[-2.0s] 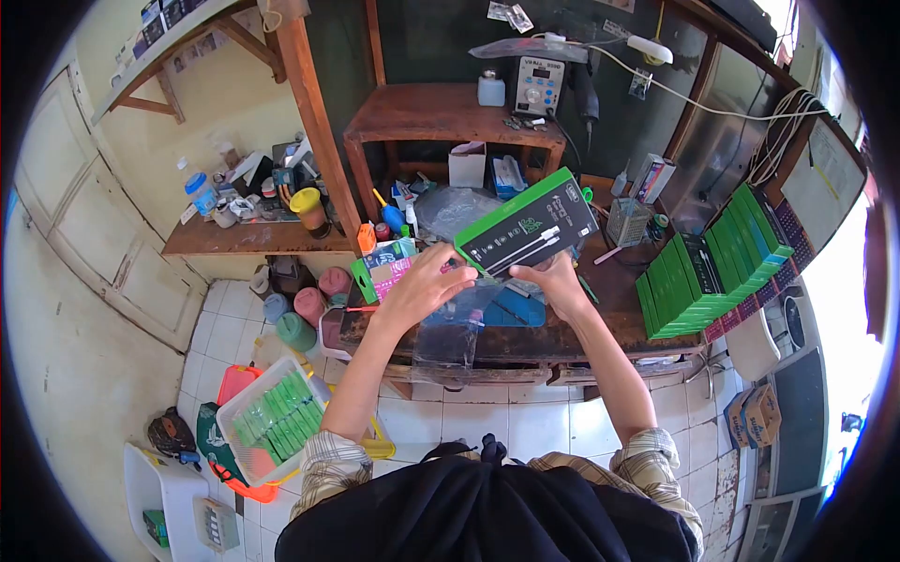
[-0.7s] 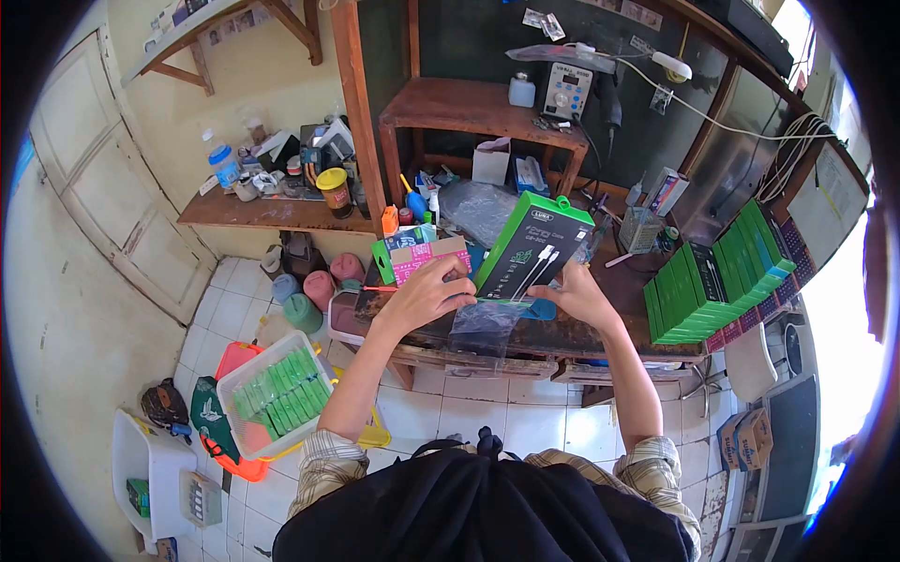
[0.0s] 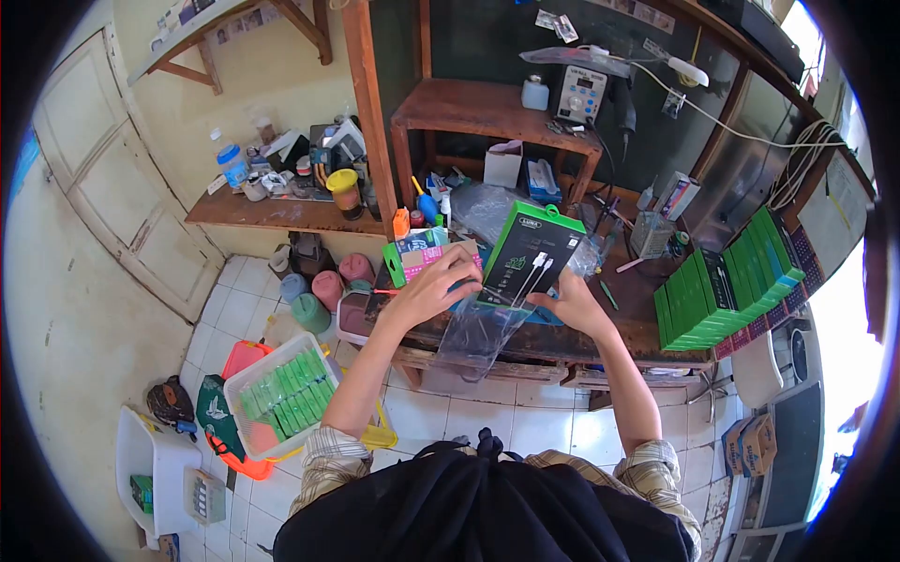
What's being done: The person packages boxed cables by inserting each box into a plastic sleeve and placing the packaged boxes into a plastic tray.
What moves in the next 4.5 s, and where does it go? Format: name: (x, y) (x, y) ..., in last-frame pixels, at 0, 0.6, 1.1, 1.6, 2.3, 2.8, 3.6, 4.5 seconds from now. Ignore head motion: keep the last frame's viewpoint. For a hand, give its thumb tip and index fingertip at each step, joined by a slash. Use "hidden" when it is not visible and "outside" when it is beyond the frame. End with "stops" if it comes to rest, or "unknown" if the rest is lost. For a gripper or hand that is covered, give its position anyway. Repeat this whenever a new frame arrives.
green and black cable box: (532, 256) (514, 229) (506, 253) (498, 270) (497, 289) (495, 284) (508, 290) (454, 291)
clear plastic sleeve: (475, 339) (478, 318) (483, 333) (489, 322) (494, 323) (494, 315) (512, 246) (451, 242)
left hand: (477, 295)/(476, 282) (488, 267)/(464, 226) (481, 292)/(472, 207) (482, 278)/(480, 246) (481, 281)/(475, 268) (480, 255)/(480, 255) (500, 243)/(500, 241) (420, 230)/(419, 231)
right hand: (529, 298)/(542, 257) (519, 281)/(543, 227) (517, 287)/(553, 217) (520, 276)/(527, 245) (519, 272)/(522, 257) (520, 254)/(518, 252) (551, 189)/(559, 173) (477, 233)/(477, 238)

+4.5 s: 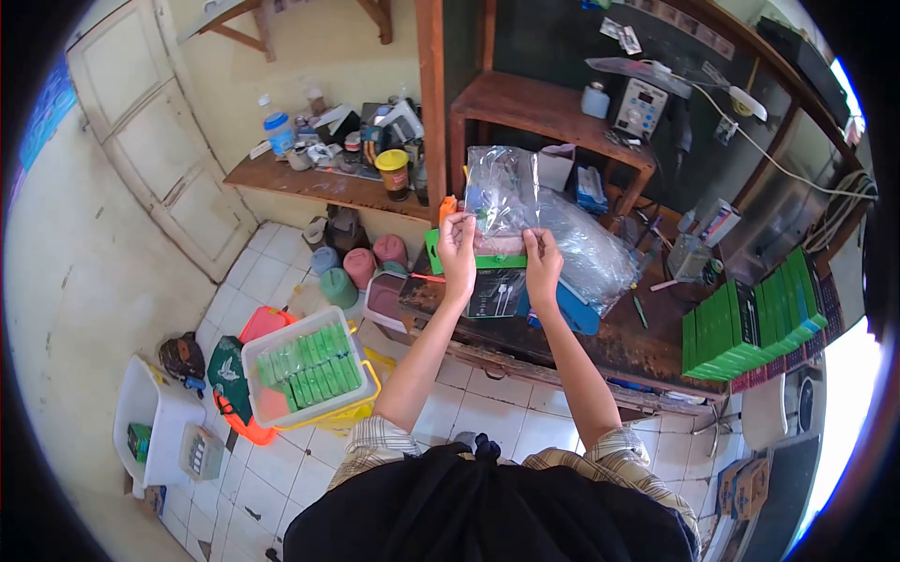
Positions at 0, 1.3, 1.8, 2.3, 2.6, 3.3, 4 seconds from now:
green and black cable box: (496, 285) (486, 299) (490, 299) (478, 287) (429, 320) (269, 424) (232, 395)
clear plastic sleeve: (501, 236) (485, 292) (489, 295) (477, 284) (428, 317) (269, 422) (231, 394)
left hand: (471, 220)/(470, 221) (451, 279)/(439, 267) (482, 305)/(473, 260) (468, 283)/(445, 259) (421, 341)/(408, 335) (254, 443)/(266, 440) (225, 402)/(235, 400)
right hand: (527, 231)/(526, 236) (499, 280)/(502, 284) (505, 255)/(501, 243) (494, 291)/(498, 281) (450, 319)/(453, 322) (312, 416)/(316, 392) (237, 393)/(238, 365)

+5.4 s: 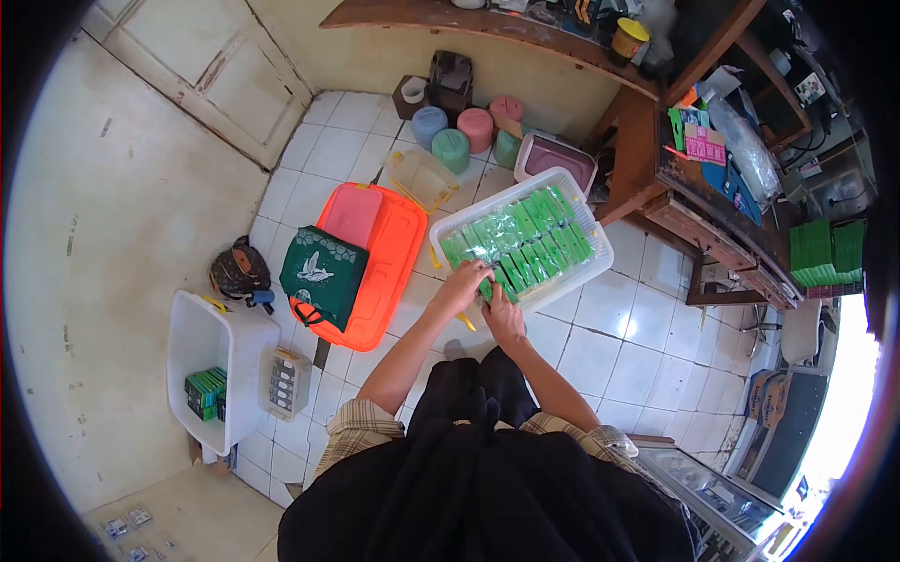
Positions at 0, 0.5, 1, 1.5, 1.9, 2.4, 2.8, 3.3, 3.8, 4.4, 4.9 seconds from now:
green and black cable box: (829, 245) (829, 245) (829, 245) (829, 245) (829, 245) (829, 245) (829, 245) (829, 245) (831, 247) (837, 244) (767, 196)
left hand: (474, 292)/(490, 279) (489, 283)/(497, 271) (496, 295)/(471, 265) (500, 292)/(479, 264) (559, 292)/(555, 271) (557, 351)/(555, 349) (603, 326)/(602, 325) (771, 301)/(771, 302) (826, 224)/(823, 208) (835, 230)/(833, 211) (746, 206)/(740, 183)
right hand: (486, 305)/(495, 287) (509, 300)/(519, 284) (508, 300)/(515, 281) (510, 292)/(515, 281) (578, 304)/(583, 299) (625, 443)/(624, 446) (630, 423)/(627, 427) (756, 339)/(755, 340) (823, 267)/(837, 272) (826, 263)/(838, 265) (766, 214)/(769, 206)

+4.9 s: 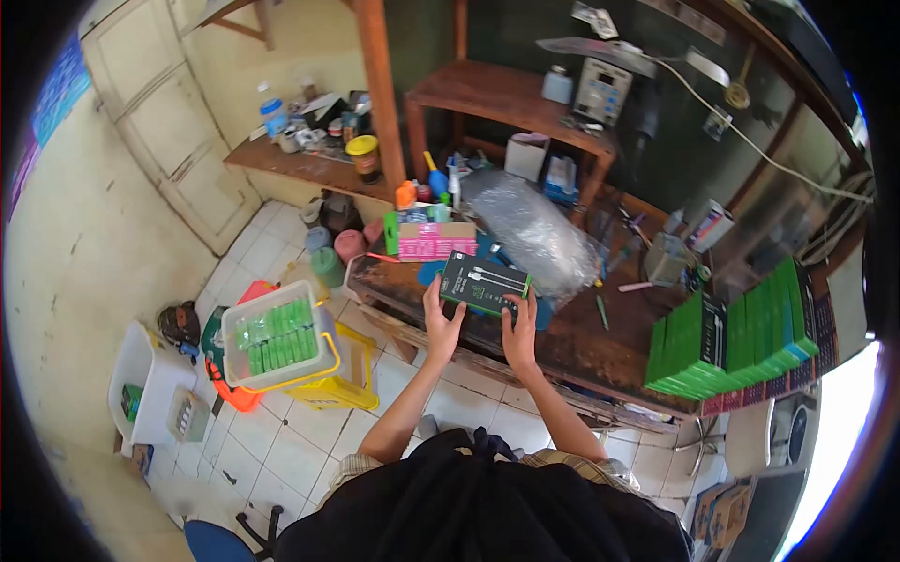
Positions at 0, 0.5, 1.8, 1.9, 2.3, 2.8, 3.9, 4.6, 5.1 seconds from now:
green and black cable box: (485, 284) (456, 273) (470, 284) (470, 284) (470, 284) (470, 284) (470, 284) (457, 276) (456, 177)
clear plastic sleeve: hidden hidden (585, 271) (579, 274) (525, 282) (506, 292) (422, 319) (406, 328) (401, 322)
left hand: (461, 303)/(438, 276) (438, 295)/(417, 270) (535, 262)/(528, 259) (528, 264)/(519, 262) (450, 271)/(446, 267) (453, 260)/(434, 243) (394, 273)/(378, 283) (396, 282)/(391, 277) (408, 289)/(403, 282)
right hand: (506, 309)/(509, 297) (495, 286)/(498, 272) (642, 243)/(634, 253) (635, 243)/(626, 253) (598, 254)/(592, 259) (467, 259)/(468, 234) (445, 249)/(450, 245) (469, 279)/(470, 252) (475, 209)/(459, 204)

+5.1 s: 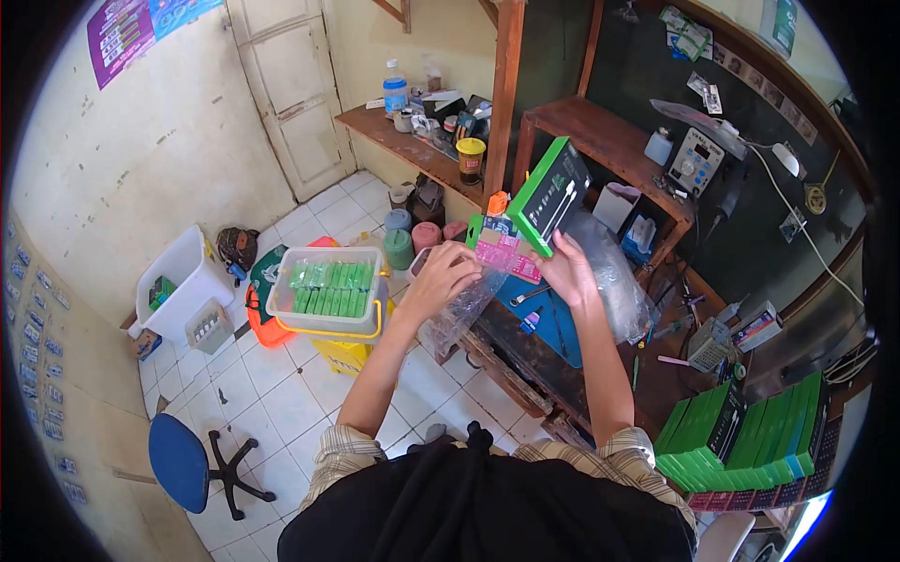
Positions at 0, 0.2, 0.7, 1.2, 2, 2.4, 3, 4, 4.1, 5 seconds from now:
green and black cable box: (550, 195) (567, 210) (515, 240) (519, 251) (515, 228) (518, 236) (502, 268) (496, 286) (497, 281) (502, 299)
clear plastic sleeve: (458, 305) (461, 308) (450, 318) (445, 333) (467, 328) (481, 327) (498, 294) (508, 248) (509, 241) (509, 255)
left hand: (476, 278)/(474, 271) (482, 282)/(478, 272) (459, 279)/(454, 273) (453, 288)/(447, 277) (502, 267)/(467, 223) (495, 256)/(457, 199) (495, 239)/(492, 229) (482, 234)/(480, 237) (481, 232)/(478, 236) (491, 261)/(484, 256)
right hand: (558, 229)/(545, 221) (528, 231)/(528, 210) (499, 282)/(499, 253) (509, 293)/(505, 270) (515, 271)/(526, 234) (522, 268)/(543, 222) (529, 240)/(531, 225) (520, 245)/(523, 245) (527, 240)/(527, 242) (531, 244)/(537, 247)

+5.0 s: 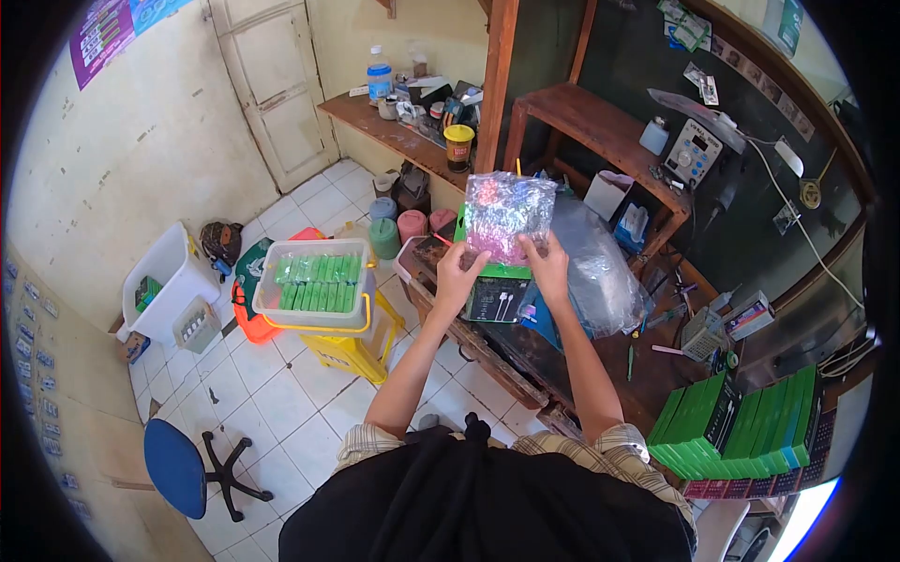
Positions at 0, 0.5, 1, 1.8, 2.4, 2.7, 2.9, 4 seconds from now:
green and black cable box: (496, 292) (500, 300) (501, 301) (495, 283) (357, 356) (278, 381) (250, 375) (280, 260)
clear plastic sleeve: (503, 247) (500, 293) (501, 298) (497, 280) (358, 352) (279, 379) (252, 373) (278, 260)
left hand: (485, 254)/(477, 248) (478, 267)/(473, 280) (503, 305)/(506, 278) (485, 274)/(473, 254) (331, 374)/(337, 375) (252, 399)/(267, 400) (227, 393)/(243, 397) (257, 267)/(266, 275)
right hand: (526, 236)/(532, 238) (521, 272)/(523, 283) (521, 277)/(523, 285) (505, 291)/(512, 259) (372, 355)/(379, 352) (299, 384)/(307, 378) (275, 348)/(288, 326) (271, 260)/(284, 245)

